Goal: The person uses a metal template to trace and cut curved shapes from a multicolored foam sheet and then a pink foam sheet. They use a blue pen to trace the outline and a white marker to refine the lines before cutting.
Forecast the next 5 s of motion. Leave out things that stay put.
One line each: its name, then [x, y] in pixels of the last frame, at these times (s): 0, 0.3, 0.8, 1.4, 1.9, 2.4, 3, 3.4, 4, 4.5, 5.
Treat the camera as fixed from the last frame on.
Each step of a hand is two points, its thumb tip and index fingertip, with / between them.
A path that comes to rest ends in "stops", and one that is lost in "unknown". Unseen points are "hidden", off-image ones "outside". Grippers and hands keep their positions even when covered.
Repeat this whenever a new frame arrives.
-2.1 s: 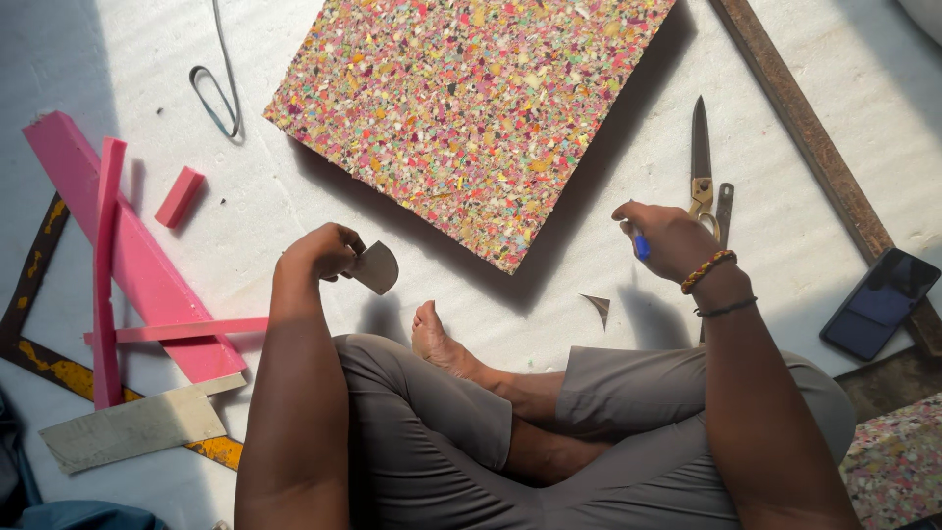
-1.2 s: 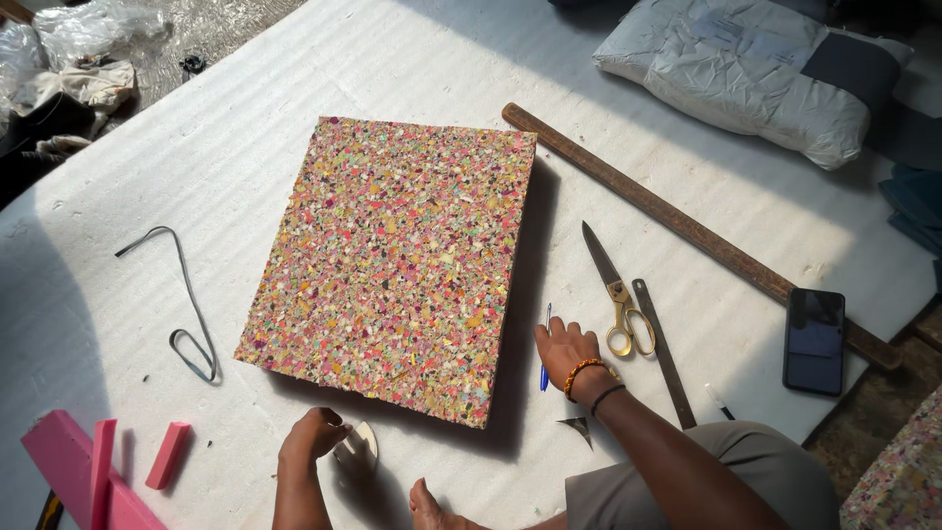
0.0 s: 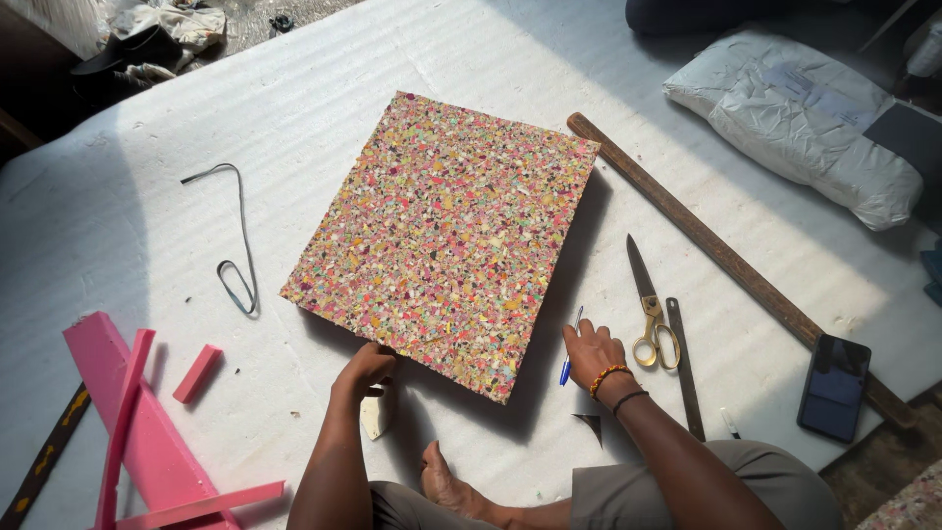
multicolored foam block with pink backing: [449, 236] [449, 236] [449, 236] [449, 236] [449, 236] [449, 236] [435, 237] [444, 231] [434, 235] [421, 248] [421, 254]
quarter-circle metal template: [375, 414] [387, 405] [361, 397] [361, 397] [361, 397] [361, 397] [361, 397] [361, 397] hidden hidden hidden
blue-capped ballpoint pen: [571, 347] [575, 352] [572, 369] [547, 343] [565, 343] [558, 330] [546, 335] [550, 340] [587, 331] [486, 361] [487, 361]
left hand: [393, 365]/[398, 358] [403, 374]/[403, 378] [419, 368]/[425, 365] [410, 390]/[416, 386] [428, 377]/[411, 370] [459, 333]/[413, 328] [427, 331]/[409, 354] [412, 317]/[412, 327] [398, 307]/[386, 319] [367, 313]/[369, 314] [354, 313]/[363, 315]
right hand: [583, 356]/[572, 334] [584, 361]/[571, 334] [565, 368]/[577, 358] [538, 338]/[545, 334] [566, 345]/[563, 334] [549, 336]/[552, 316] [552, 344]/[540, 319] [555, 351]/[540, 323] [561, 334]/[571, 299] [465, 368]/[459, 326] [472, 361]/[460, 335]

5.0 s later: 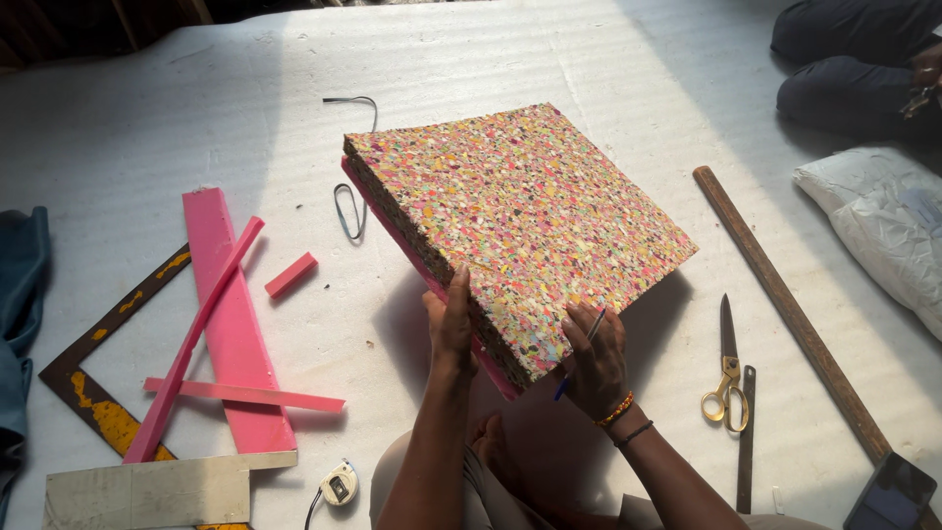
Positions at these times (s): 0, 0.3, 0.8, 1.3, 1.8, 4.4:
multicolored foam block with pink backing: [515, 236] [525, 238] [500, 230] [496, 221] [504, 226] [537, 223]
blue-capped ballpoint pen: [580, 355] [578, 359] [612, 370] [614, 381] [606, 374] [628, 373]
left hand: [463, 271]/[454, 275] [482, 275]/[446, 284] [427, 262]/[448, 271] [439, 269]/[431, 274] [436, 262]/[438, 264] [530, 245]/[468, 259]
right hand: [557, 351]/[566, 321] [559, 356]/[564, 326] [589, 357]/[602, 333] [619, 389]/[616, 374] [614, 382]/[615, 370] [637, 320]/[620, 315]

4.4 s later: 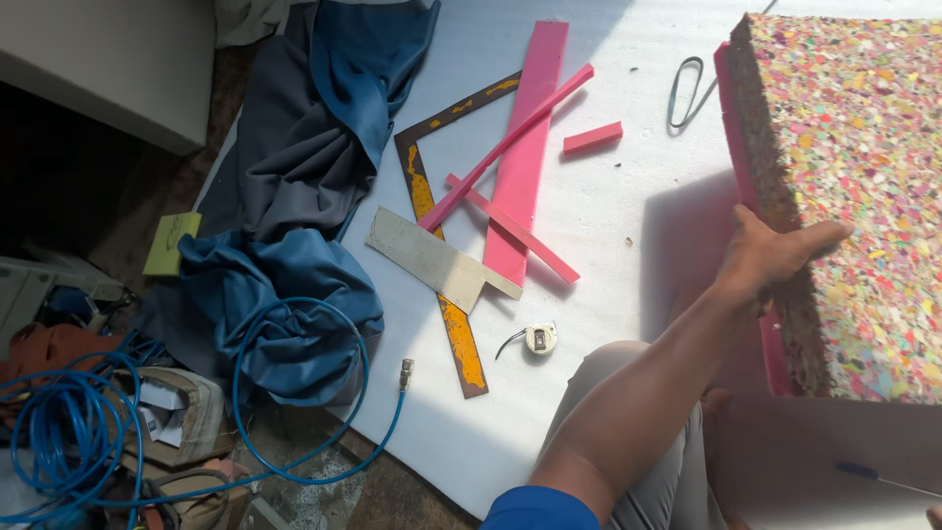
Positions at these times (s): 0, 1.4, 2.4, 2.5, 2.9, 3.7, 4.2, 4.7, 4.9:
multicolored foam block with pink backing: [868, 206] outside outside outside outside stops
quarter-circle metal template: hidden [622, 338] [679, 336] [680, 335] [755, 307] [778, 343] [843, 329] [775, 347] [776, 351]
left hand: [840, 231]/[726, 217] [749, 353]/[715, 323] [649, 353]/[689, 306] [649, 352]/[690, 306] [713, 294]/[787, 276] [754, 310]/[717, 296] [804, 280]/[787, 278] [750, 338]/[756, 320] [749, 330]/[756, 322]
right hand: outside/[932, 385] outside outside/[941, 322] [938, 357]/[935, 322] [815, 326]/[818, 298] [844, 385]/[868, 340] [870, 346]/[904, 341] [819, 355]/[842, 350] [823, 367]/[845, 352]

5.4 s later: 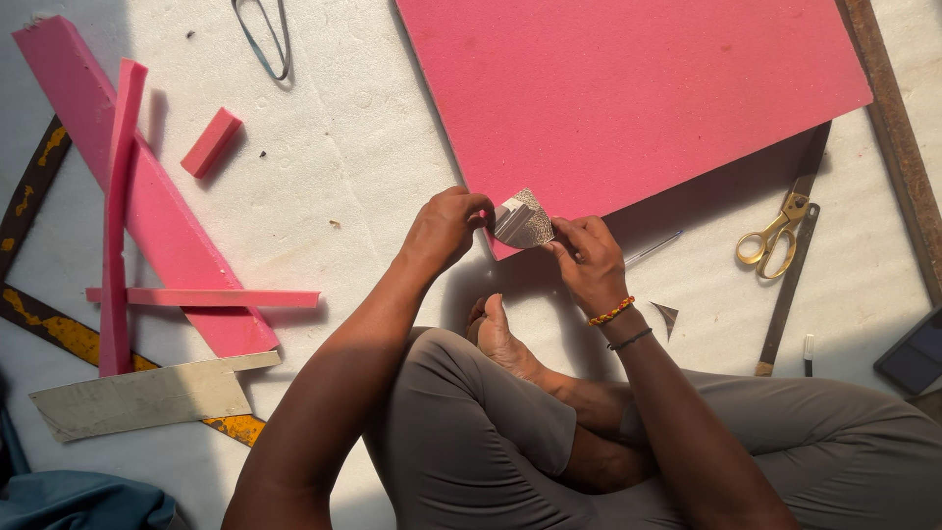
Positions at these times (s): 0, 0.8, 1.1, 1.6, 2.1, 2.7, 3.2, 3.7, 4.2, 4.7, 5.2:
multicolored foam block with pink backing: [626, 62] [626, 62] [626, 62] [654, 37] outside [569, 47] stops
quarter-circle metal template: [521, 221] [515, 222] [518, 223] [518, 223] [518, 223] [539, 193] [546, 191] stops
left hand: [481, 220]/[489, 212] [477, 212]/[479, 196] [459, 128]/[405, 114] [460, 95]/[420, 93] [466, 138]/[419, 100] [520, 196]/[524, 174] [515, 198]/[534, 176] [522, 191]/[533, 177] stops
right hand: [549, 244]/[554, 219] [547, 243]/[552, 224] [625, 221]/[653, 206] [660, 159]/[703, 155] [664, 108]/[681, 96] [591, 185]/[591, 177] [596, 186]/[595, 178] stops

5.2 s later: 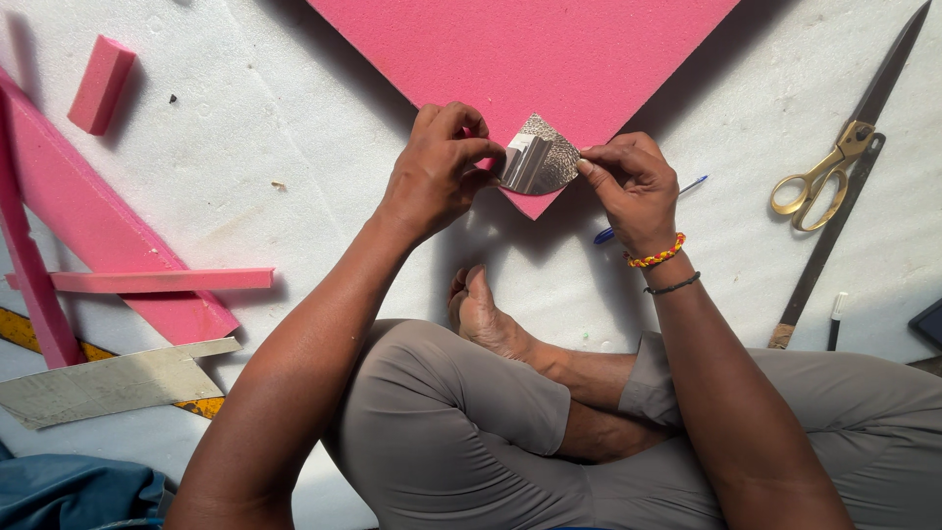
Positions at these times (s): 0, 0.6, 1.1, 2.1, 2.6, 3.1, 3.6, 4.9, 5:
quarter-circle metal template: [537, 158] [535, 159] [533, 156] [531, 161] [531, 157] [540, 157] [553, 157] [553, 148] [553, 147]
blue-capped ballpoint pen: [651, 209] [651, 209] [651, 209] [651, 209] [635, 217] [658, 221] [545, 259] [592, 231] [607, 222]
left hand: [493, 183]/[500, 159] [496, 184]/[506, 162] [491, 184]/[503, 164] [493, 178]/[542, 158] [502, 189]/[540, 160] [488, 176]/[548, 157] [496, 174]/[545, 165] [503, 187]/[549, 151] [505, 187]/[551, 150]
right hand: [583, 165]/[583, 154] [579, 168]/[580, 155] [576, 164]/[579, 152] [576, 162]/[581, 148] [652, 215]/[637, 202] [642, 225]/[656, 211] [553, 248]/[542, 234] [598, 226]/[581, 207] [609, 217]/[594, 199]

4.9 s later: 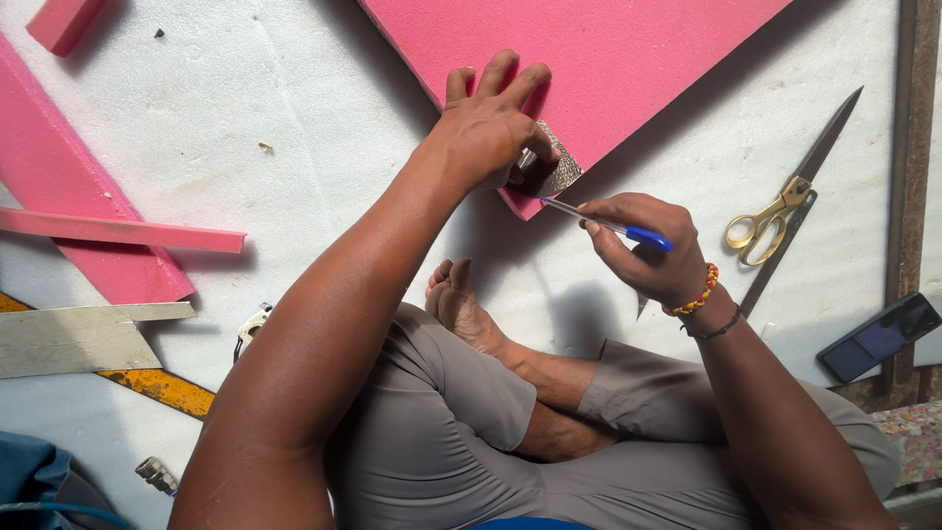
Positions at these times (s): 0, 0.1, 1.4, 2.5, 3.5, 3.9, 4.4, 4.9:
quarter-circle metal template: [548, 165] [548, 165] [546, 152] [548, 148] [551, 152] [554, 153] [545, 140] [557, 154]
blue-capped ballpoint pen: [605, 222] [620, 216] [543, 186] [568, 206] [604, 207] [628, 189] [481, 183] [637, 226]
left hand: [502, 186]/[552, 162] [504, 186]/[554, 160] [512, 164]/[552, 152] [523, 150]/[558, 145] [495, 155]/[556, 147] [498, 159]/[558, 148] [514, 168]/[556, 148] [516, 149]/[564, 148]
right hand: [596, 228]/[585, 209] [608, 222]/[597, 204] [540, 194]/[540, 185] [575, 212]/[562, 195] [607, 213]/[594, 197] [615, 193]/[612, 180] [497, 200]/[497, 180] [625, 233]/[617, 218]

